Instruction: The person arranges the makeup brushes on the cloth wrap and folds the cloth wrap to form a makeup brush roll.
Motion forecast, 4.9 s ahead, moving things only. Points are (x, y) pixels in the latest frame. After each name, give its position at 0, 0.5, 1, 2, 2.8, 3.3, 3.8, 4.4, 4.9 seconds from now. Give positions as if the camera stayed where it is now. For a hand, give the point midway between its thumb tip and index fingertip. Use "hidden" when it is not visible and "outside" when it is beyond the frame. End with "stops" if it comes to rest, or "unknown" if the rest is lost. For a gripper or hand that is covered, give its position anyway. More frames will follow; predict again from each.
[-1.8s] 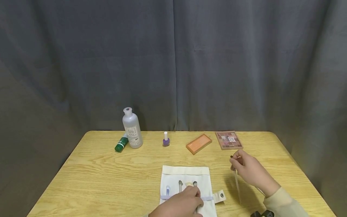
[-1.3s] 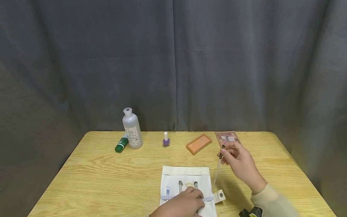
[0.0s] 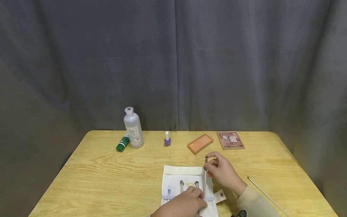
makeup brush with dark tip and beige handle: (205, 178) (204, 189) (205, 200) (204, 208) stops
thin white makeup brush: (268, 197) (268, 197) (268, 197) (268, 197) (268, 197) (268, 197) (256, 182) (261, 191) (227, 165)
right hand: (204, 157) (200, 165) (200, 177) (205, 179) (238, 168) (249, 175) (246, 174) (239, 166) (226, 150)

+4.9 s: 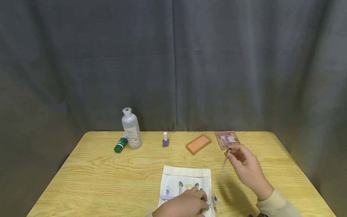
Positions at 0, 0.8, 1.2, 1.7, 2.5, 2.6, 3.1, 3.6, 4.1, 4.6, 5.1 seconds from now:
makeup brush with dark tip and beige handle: (202, 208) (202, 208) (202, 208) (202, 208) (202, 208) (202, 208) (202, 208) (202, 208) (200, 202) (200, 196) (202, 192)
thin white makeup brush: (224, 164) (209, 180) (208, 181) (208, 185) (208, 200) (208, 201) (208, 207) (209, 208) (207, 202) (206, 195) (208, 191)
left hand: (205, 207) (204, 206) (206, 208) (208, 211) (209, 212) (210, 212) (210, 212) (198, 207) (198, 200) (199, 195) (186, 186)
right hand: (224, 150) (207, 158) (205, 159) (205, 162) (203, 180) (203, 182) (203, 187) (208, 187) (210, 185) (195, 216) outside

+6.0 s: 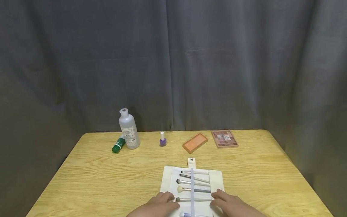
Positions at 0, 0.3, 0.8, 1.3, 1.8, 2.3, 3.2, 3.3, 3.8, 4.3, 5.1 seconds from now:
white cloth brush wrap: (192, 192) (192, 191) (193, 185) (193, 186) (193, 183) (194, 181) (193, 183) (193, 184) stops
left hand: (179, 210) (171, 207) (173, 181) (176, 186) (173, 186) (173, 171) (194, 177) (193, 178) (191, 180) (187, 177) (189, 179)
right hand: (211, 208) (214, 201) (215, 182) (213, 189) (216, 188) (212, 171) (192, 162) (190, 164) (189, 168) (188, 175) (192, 178)

